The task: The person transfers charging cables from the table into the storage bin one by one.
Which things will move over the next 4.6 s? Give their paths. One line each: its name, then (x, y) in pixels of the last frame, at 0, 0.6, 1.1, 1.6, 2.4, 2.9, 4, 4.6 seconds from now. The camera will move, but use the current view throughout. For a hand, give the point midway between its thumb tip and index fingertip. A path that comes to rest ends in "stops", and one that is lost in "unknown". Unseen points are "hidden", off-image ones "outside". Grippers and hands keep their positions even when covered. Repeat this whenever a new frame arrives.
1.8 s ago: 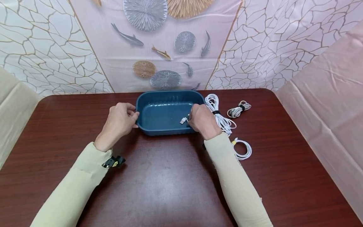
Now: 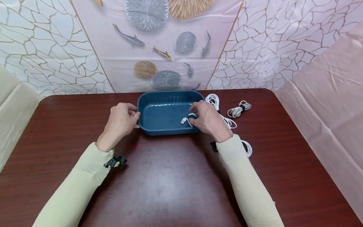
right hand: (193, 116) (195, 118) (200, 119) (204, 122) (209, 124) (214, 126) (224, 132) (227, 136)

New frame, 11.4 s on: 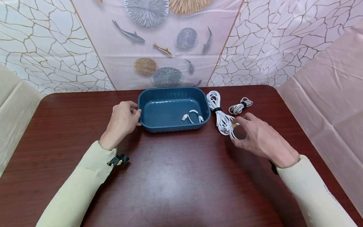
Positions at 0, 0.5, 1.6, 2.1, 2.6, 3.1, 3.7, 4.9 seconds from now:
coiled white cable with yellow tie: (237, 131) (234, 128) (231, 120) (230, 118) (228, 115) (225, 112) (221, 108) (209, 104)
right hand: (237, 132) (234, 129) (232, 121) (230, 119) (228, 117) (226, 114) (221, 108) (209, 104)

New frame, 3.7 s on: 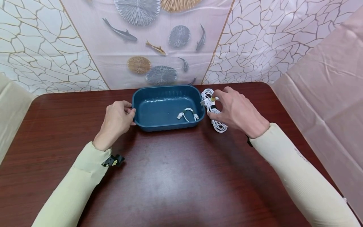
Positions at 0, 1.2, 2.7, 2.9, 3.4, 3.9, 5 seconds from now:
coiled white cable with yellow tie: (215, 106) (203, 102) (196, 99) (195, 98) (192, 97) (188, 96) (184, 96)
right hand: (215, 106) (204, 102) (197, 97) (196, 97) (192, 96) (188, 95) (185, 96)

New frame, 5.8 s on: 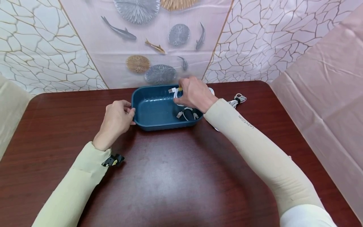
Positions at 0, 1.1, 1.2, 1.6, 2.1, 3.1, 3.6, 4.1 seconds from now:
coiled white cable with yellow tie: (180, 96) (175, 98) (175, 98) (174, 99) (174, 100) (175, 101) stops
right hand: (181, 95) (176, 97) (176, 98) (175, 98) (174, 98) (175, 100) stops

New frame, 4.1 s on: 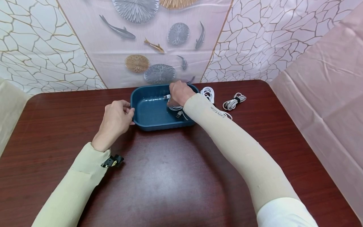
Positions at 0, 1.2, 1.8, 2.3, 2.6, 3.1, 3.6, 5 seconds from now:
right hand: (174, 101) (175, 102) (176, 102) (178, 100) (180, 101) (181, 99) (184, 98) (189, 97)

